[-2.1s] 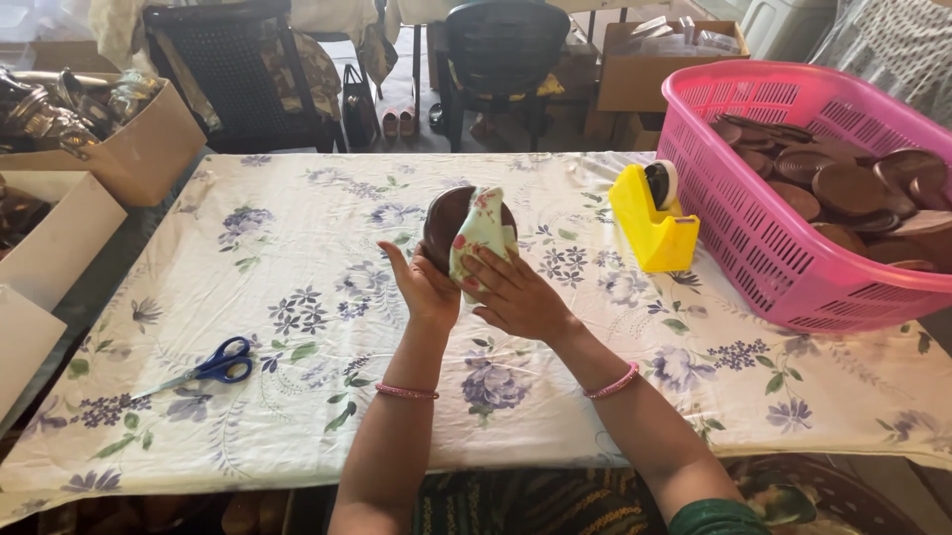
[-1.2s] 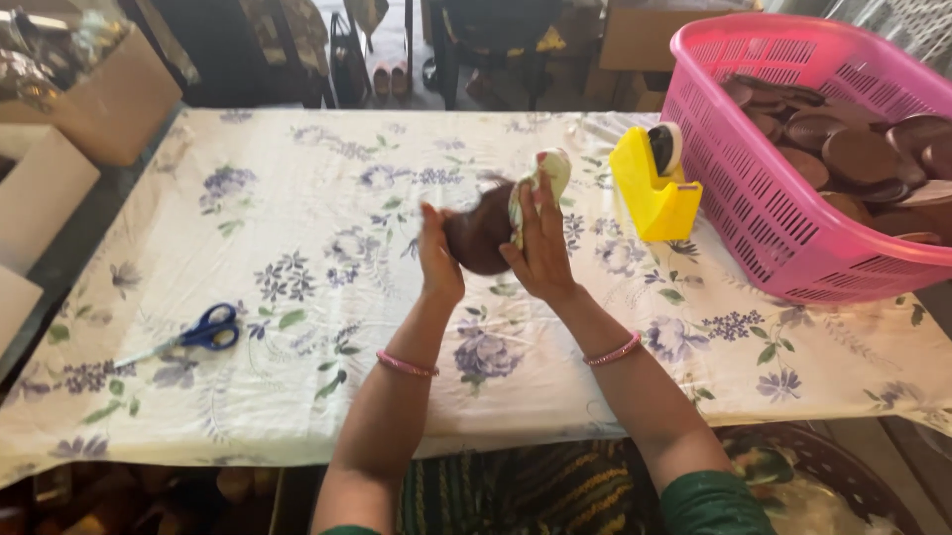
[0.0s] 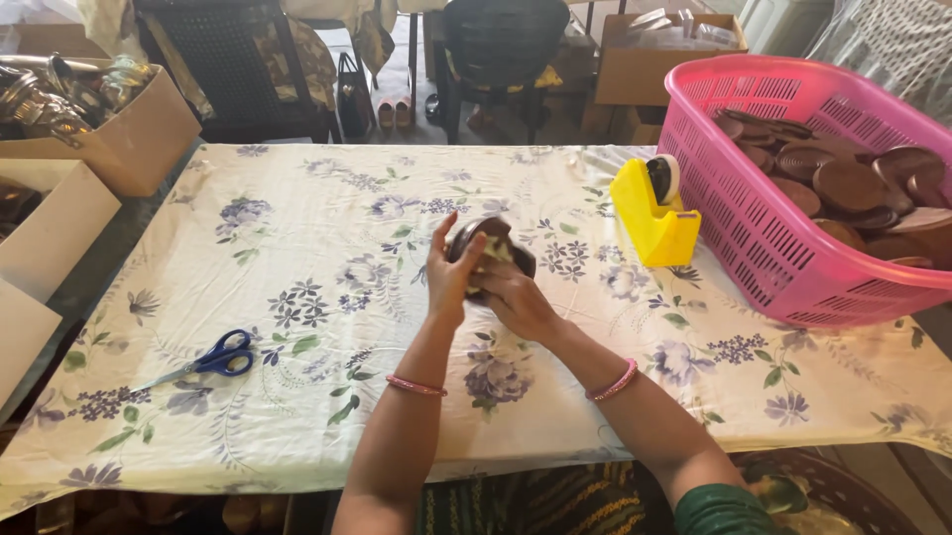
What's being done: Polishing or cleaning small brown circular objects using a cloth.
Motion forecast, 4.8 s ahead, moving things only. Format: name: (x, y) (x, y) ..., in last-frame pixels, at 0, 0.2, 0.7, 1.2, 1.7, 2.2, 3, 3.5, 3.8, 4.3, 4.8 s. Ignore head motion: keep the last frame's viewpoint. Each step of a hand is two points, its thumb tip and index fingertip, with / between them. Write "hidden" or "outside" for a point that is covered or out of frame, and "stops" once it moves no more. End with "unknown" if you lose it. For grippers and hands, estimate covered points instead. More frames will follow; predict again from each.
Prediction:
pale green floral cloth: (497, 254) (501, 248) (499, 237) (490, 239) (507, 247) (507, 252) (506, 251) (511, 267) (502, 269) (506, 262) (510, 250)
left hand: (482, 237)/(459, 214) (482, 245)/(472, 224) (499, 257)/(474, 219) (483, 247)/(462, 221) (493, 251)/(469, 217) (486, 251)/(466, 219) (492, 252)/(473, 223) (496, 254)/(473, 224) (496, 251)/(473, 224) (517, 276)/(475, 227) (519, 278)/(491, 229)
right hand: (493, 288)/(477, 267) (498, 278)/(486, 262) (499, 281)/(488, 264) (495, 289)/(482, 270) (487, 285)/(484, 262) (495, 288)/(490, 265) (491, 301)/(484, 289) (495, 271)/(498, 254) (486, 298)/(477, 272) (504, 268)/(512, 246) (505, 271)/(514, 239)

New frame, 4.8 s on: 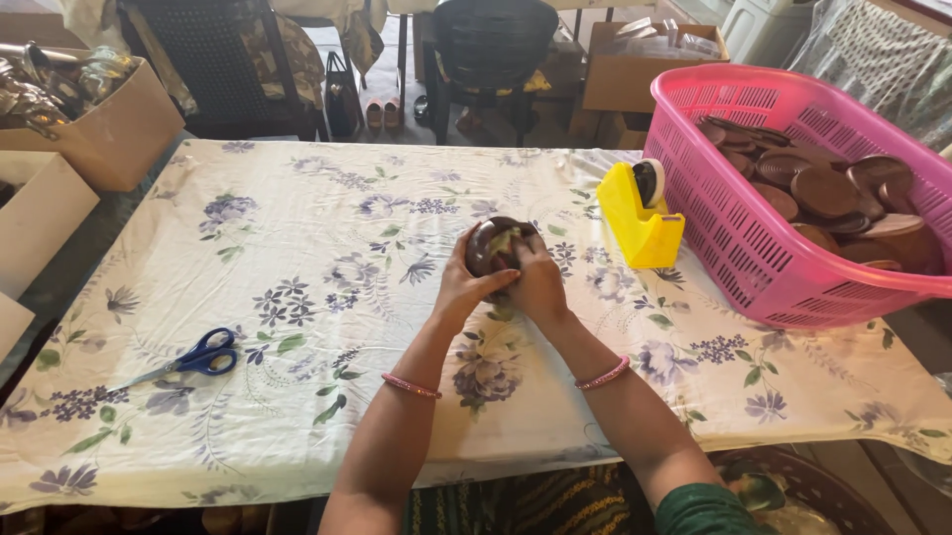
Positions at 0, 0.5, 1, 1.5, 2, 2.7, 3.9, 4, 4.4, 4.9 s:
dark brown round wooden piece: (500, 254) (489, 255) (454, 230) (502, 240) (460, 249) (486, 241) (490, 263) (502, 270) (488, 256) (495, 253)
pale green floral cloth: (504, 248) (495, 249) (502, 265) (551, 239) (492, 251) (494, 279) (499, 290) (523, 276) (495, 292) (508, 275)
left hand: (514, 276)/(486, 226) (486, 254)/(459, 227) (455, 243)/(420, 207) (480, 242)/(451, 226) (416, 231)/(469, 218) (458, 229)/(485, 227) (469, 238)/(488, 232) (482, 242)/(497, 238) (459, 237)/(475, 229) (461, 238)/(476, 232)
right hand: (499, 269)/(508, 237) (494, 278)/(489, 258) (500, 259)/(495, 256) (524, 240)/(534, 216) (469, 310)/(466, 268) (503, 268)/(502, 222) (501, 279)/(506, 224) (524, 264)/(533, 210) (500, 272)/(508, 217) (495, 269)/(510, 267)

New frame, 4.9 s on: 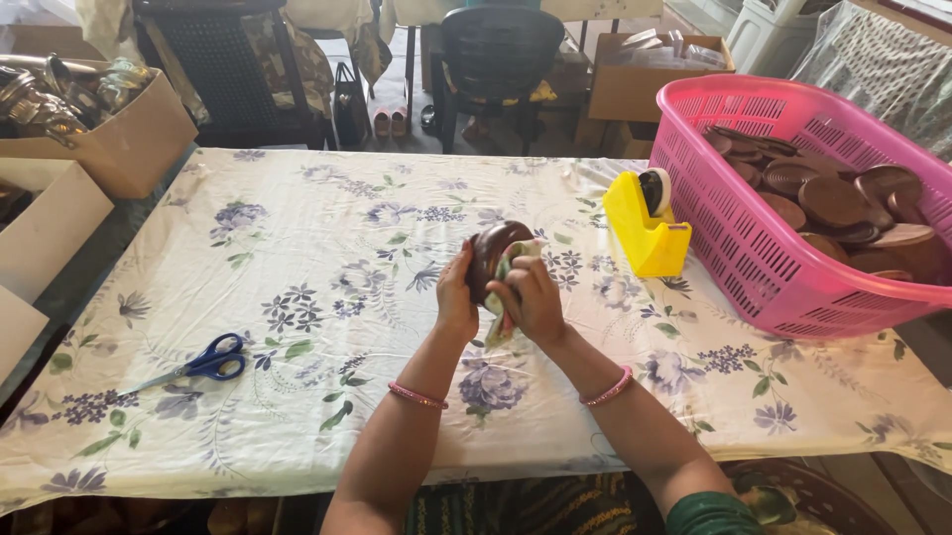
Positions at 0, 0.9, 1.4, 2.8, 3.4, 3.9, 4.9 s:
dark brown round wooden piece: (497, 260) (476, 252) (486, 257) (464, 254) (464, 261) (459, 251) (477, 259)
pale green floral cloth: (510, 282) (506, 265) (517, 252) (489, 254) stops
left hand: (463, 246)/(478, 240) (435, 241)/(457, 230) (450, 239)/(470, 234) (429, 245)/(455, 234) (430, 250)/(450, 236) (421, 248)/(445, 231) (464, 250)/(488, 244)
right hand: (497, 276)/(512, 275) (495, 278)/(508, 228) (512, 261)/(527, 215) (466, 320)/(472, 253) (462, 310)/(470, 251) (458, 320)/(461, 259) (484, 292)/(475, 260)

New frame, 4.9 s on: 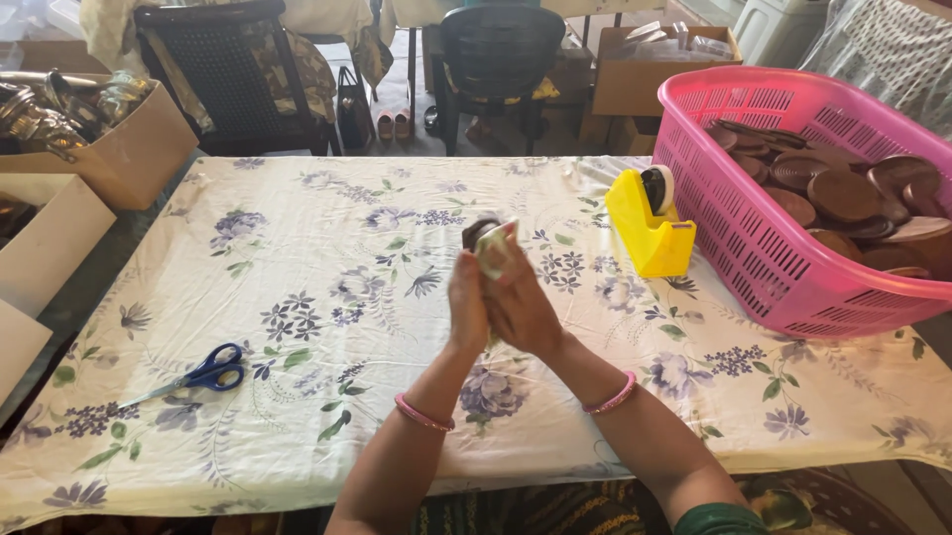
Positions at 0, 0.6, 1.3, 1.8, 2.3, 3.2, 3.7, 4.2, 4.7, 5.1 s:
pale green floral cloth: (495, 250) (519, 263) (486, 252) (539, 259) (469, 284) (516, 263) (524, 262) (491, 267) (500, 258) (467, 276)
left hand: (468, 250)/(493, 244) (451, 249)/(474, 241) (435, 246)/(457, 229) (448, 248)/(460, 235) (452, 254)/(470, 244) (434, 249)/(450, 239) (459, 253)/(473, 241) (442, 242)/(459, 233) (449, 248)/(462, 235) (434, 249)/(455, 237)
right hand: (488, 292)/(479, 260) (526, 255)/(525, 220) (475, 314)/(480, 249) (567, 238)/(546, 225) (484, 296)/(474, 258) (531, 271)/(523, 254) (519, 258)/(523, 223) (493, 272)/(494, 229) (492, 277)/(501, 226) (453, 339)/(445, 282)

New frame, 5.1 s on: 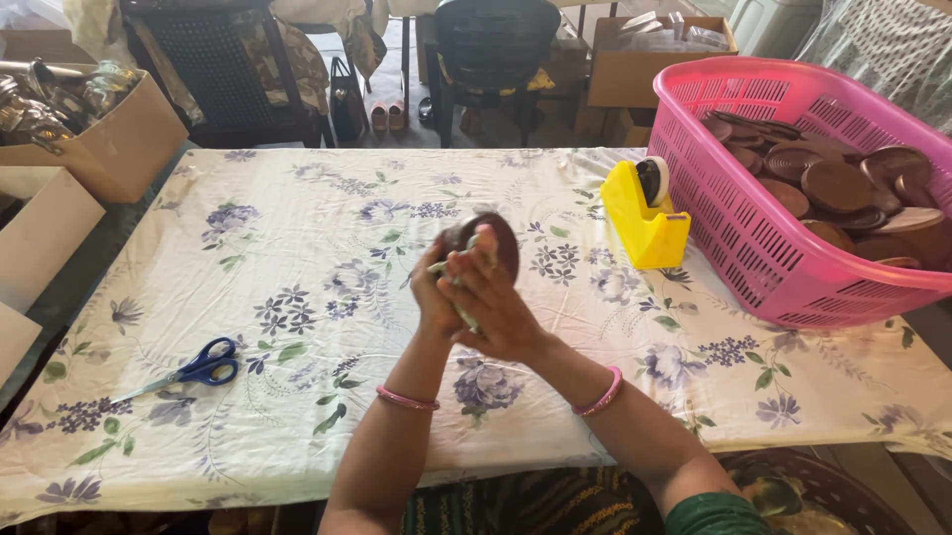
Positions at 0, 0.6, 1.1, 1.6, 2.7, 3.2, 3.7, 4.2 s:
dark brown round wooden piece: (482, 253) (491, 258) (482, 265) (481, 248) (498, 282) (490, 275) (490, 249) (483, 258)
pale green floral cloth: (464, 273) (464, 276) (499, 258) (485, 253) (532, 278) (483, 266) (490, 256) (497, 247)
left hand: (431, 246)/(452, 233) (444, 248)/(465, 236) (455, 248)/(467, 238) (460, 242)/(484, 227) (481, 262)/(483, 250) (469, 253)/(450, 237) (507, 261)/(455, 219) (492, 256)/(457, 225)
right hand: (450, 337)/(442, 279) (466, 317)/(463, 265) (488, 289)/(497, 236) (489, 289)/(485, 243) (546, 238)/(545, 240) (480, 293)/(468, 274) (491, 288)/(490, 253) (499, 262)/(502, 242)

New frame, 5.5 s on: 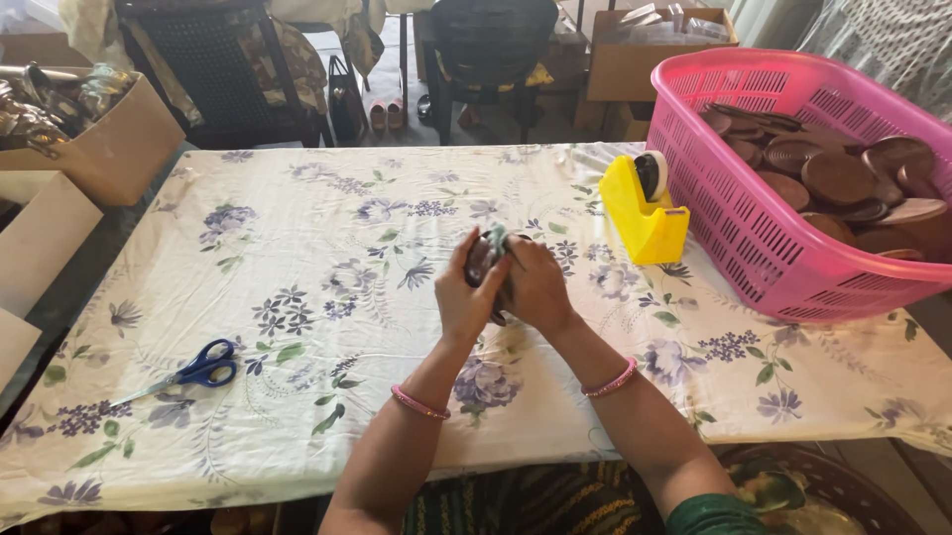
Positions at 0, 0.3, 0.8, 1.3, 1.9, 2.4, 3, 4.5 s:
pale green floral cloth: (497, 245) (506, 248) (491, 233) (495, 238) (494, 245) (492, 253) (505, 266) (485, 271)
right hand: (495, 276)/(498, 253) (500, 257)/(510, 239) (491, 273)/(490, 249) (495, 278)/(494, 255) (494, 288)/(490, 268) (488, 300)/(482, 278) (484, 294)/(490, 281) (488, 295)/(476, 276)

